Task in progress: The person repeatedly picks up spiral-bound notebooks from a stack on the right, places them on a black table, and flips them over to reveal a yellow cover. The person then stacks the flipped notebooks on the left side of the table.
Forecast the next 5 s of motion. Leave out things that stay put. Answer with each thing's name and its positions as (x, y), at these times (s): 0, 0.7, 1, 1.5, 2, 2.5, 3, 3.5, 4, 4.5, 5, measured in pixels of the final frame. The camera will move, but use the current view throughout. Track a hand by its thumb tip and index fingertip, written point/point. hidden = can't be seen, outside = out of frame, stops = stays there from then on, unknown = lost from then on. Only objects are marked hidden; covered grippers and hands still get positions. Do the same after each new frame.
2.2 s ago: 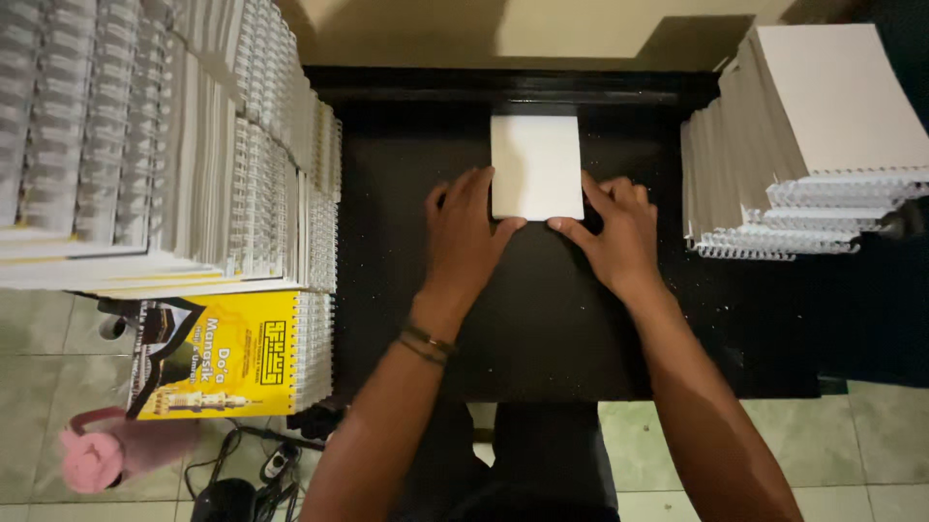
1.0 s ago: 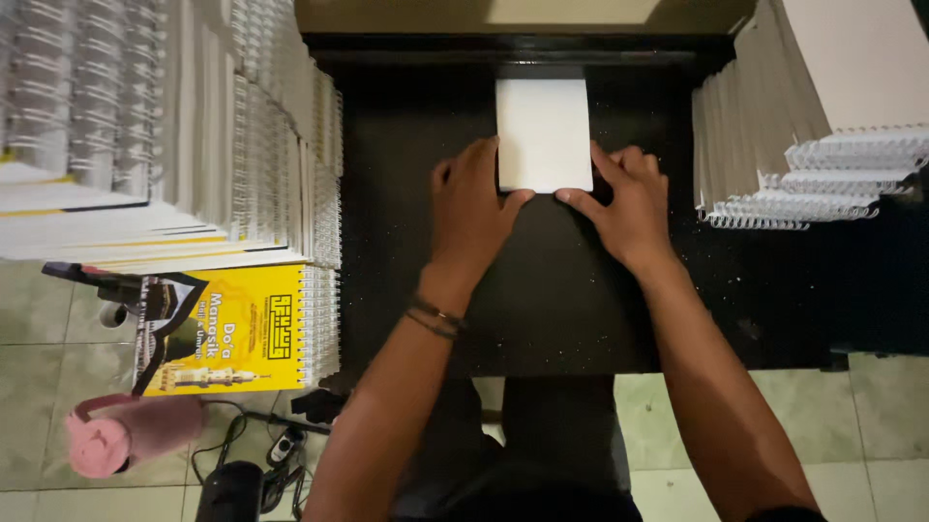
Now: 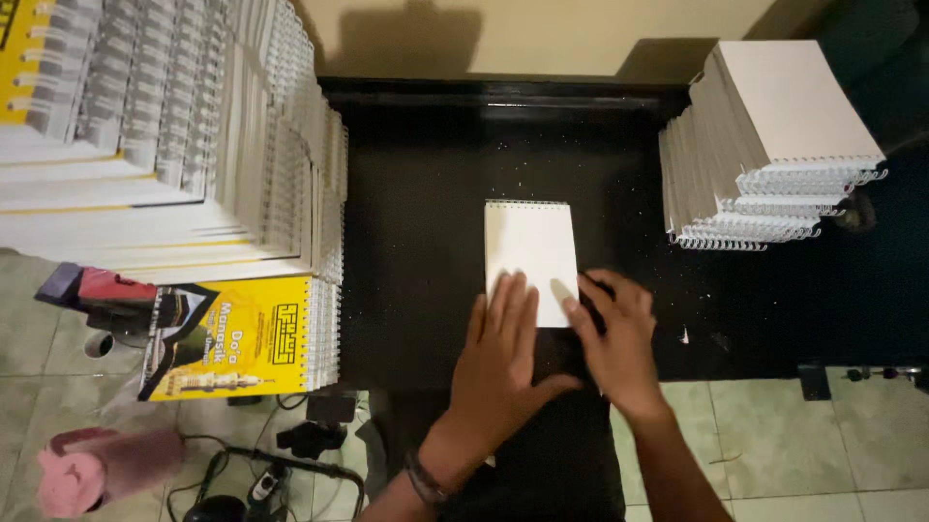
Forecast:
spiral notebook with yellow cover: (531, 262) (501, 322) (508, 331) (484, 304) (519, 312) (561, 315) (544, 282) (538, 296) (537, 303) (240, 350) (212, 342)
left hand: (579, 391)/(538, 294) (476, 370)/(478, 339) (482, 366)/(480, 337) (455, 354)/(446, 318) (466, 344)/(447, 300) (546, 326)/(548, 301) (488, 309)/(471, 291) (483, 321)/(476, 312) (470, 345)/(471, 314) (151, 396)/(145, 366) (121, 368)/(111, 350)
right hand: (572, 314)/(578, 288) (506, 380)/(560, 280) (519, 391)/(566, 284) (712, 282)/(699, 256) (572, 344)/(575, 315) (588, 312)/(582, 285) (608, 312)/(616, 276) (557, 314)/(583, 287) (590, 317)/(578, 288) (314, 365)/(322, 316) (282, 347)/(306, 298)

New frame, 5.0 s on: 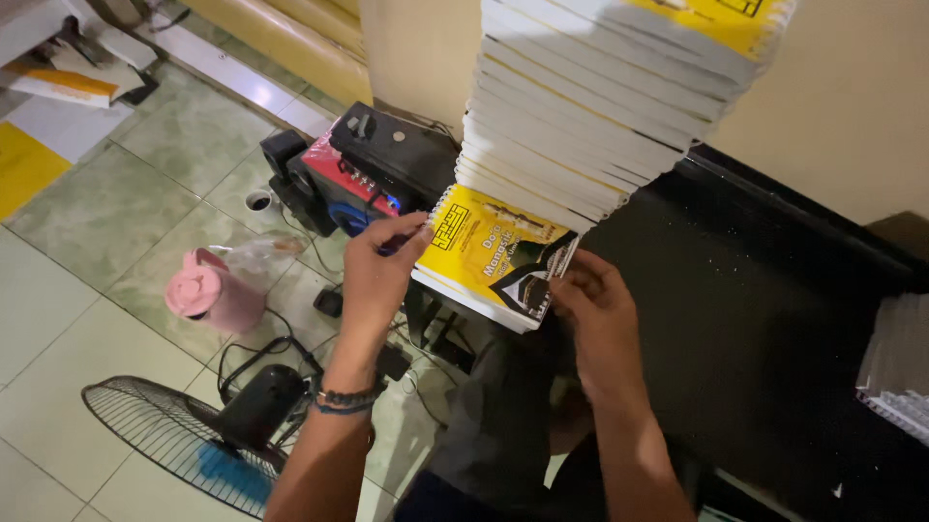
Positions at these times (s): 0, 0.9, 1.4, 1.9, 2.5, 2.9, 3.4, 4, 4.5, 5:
stack of white spiral notebooks: (900, 365) (900, 365) (900, 365) (900, 365) (900, 365) (900, 365) (900, 365) outside outside outside
left hand: (431, 234)/(423, 218) (440, 292)/(434, 236) (441, 291)/(439, 249) (463, 303)/(439, 207) (456, 289)/(439, 215) (460, 294)/(450, 229) unknown
right hand: (551, 287)/(573, 262) (496, 331)/(569, 261) (503, 321)/(559, 280) (510, 327)/(607, 265) (531, 322)/(588, 271) (530, 324)/(592, 273) (896, 436)/(915, 417) outside outside outside

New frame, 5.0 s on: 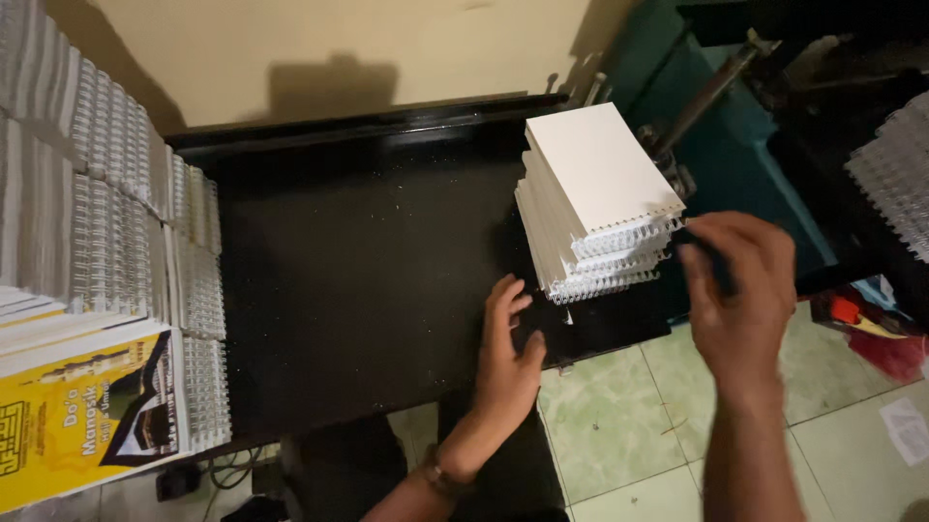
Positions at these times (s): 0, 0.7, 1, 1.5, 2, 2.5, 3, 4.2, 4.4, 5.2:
spiral notebook with yellow cover: (602, 167) (547, 245) (394, 323) (371, 337) (371, 340) (382, 339) (408, 278) (385, 197) stops
left hand: (538, 341)/(526, 292) (365, 352)/(381, 339) (345, 359)/(313, 305) (359, 351)/(357, 323) (358, 362)/(348, 321) (363, 355)/(353, 307) (371, 328)/(335, 290) (386, 257)/(338, 205) (386, 245)/(335, 194) (382, 245)/(335, 195)
right hand: (690, 258)/(693, 233) (621, 200)/(608, 179) (414, 332)/(407, 326) (391, 357)/(366, 332) (407, 347)/(385, 317) (408, 350)/(395, 319) (419, 219)/(416, 211) (405, 260)/(426, 206) (400, 251)/(421, 196) (407, 245)/(426, 198)

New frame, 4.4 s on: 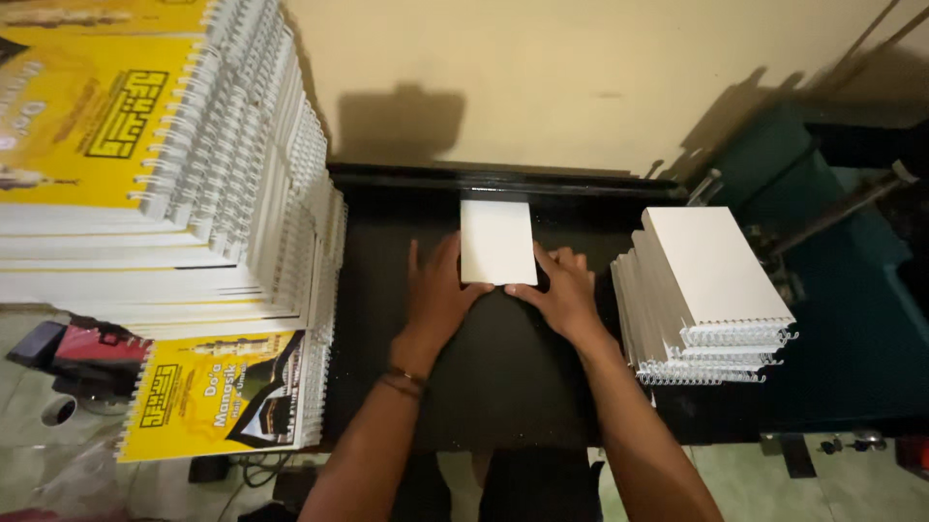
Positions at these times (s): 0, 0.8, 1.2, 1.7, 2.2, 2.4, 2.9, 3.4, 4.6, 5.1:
spiral notebook with yellow cover: (498, 242) (499, 242) (500, 241) (500, 243) (499, 244) (501, 244) (500, 244) (500, 317) (418, 371) (487, 380)
left hand: (498, 291)/(463, 235) (494, 290)/(462, 236) (495, 289)/(463, 237) (496, 289)/(464, 242) (497, 290)/(464, 243) (498, 288)/(465, 242) (494, 290)/(464, 244) (499, 396)/(463, 331) (434, 441)/(404, 404) (451, 420)/(449, 394)
right hand: (507, 298)/(533, 251) (513, 294)/(536, 253) (512, 296)/(536, 254) (513, 296)/(536, 253) (513, 295)/(536, 253) (514, 296)/(537, 254) (514, 295)/(536, 252) (538, 356)/(540, 329) (481, 513)/(463, 493) (484, 432)/(523, 335)

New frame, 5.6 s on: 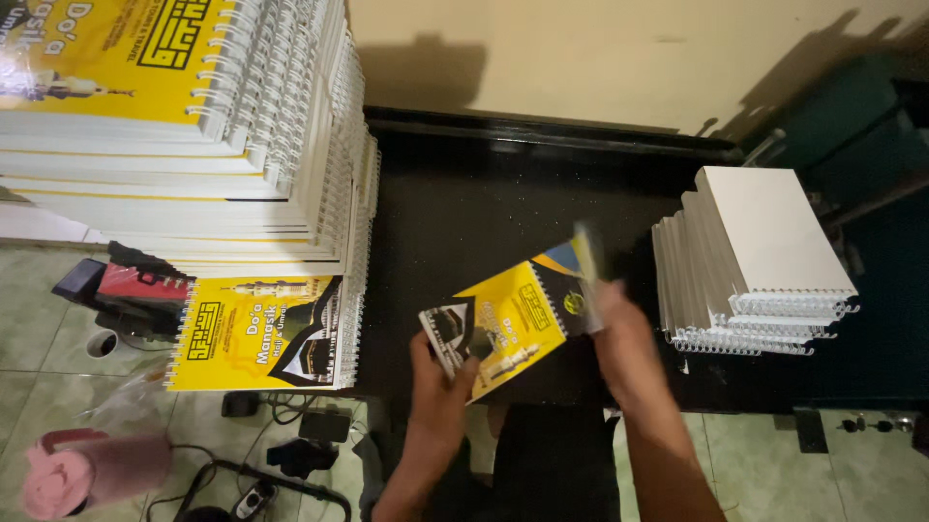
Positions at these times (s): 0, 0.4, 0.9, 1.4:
spiral notebook with yellow cover: (496, 326) (506, 317) (529, 332) (535, 333)
left hand: (476, 368)/(447, 330) (470, 369)/(452, 334) (483, 352)/(471, 320) (480, 361)/(478, 336)
right hand: (598, 300)/(586, 282) (584, 329)/(587, 289) (564, 354)/(562, 328) (597, 353)/(584, 284)

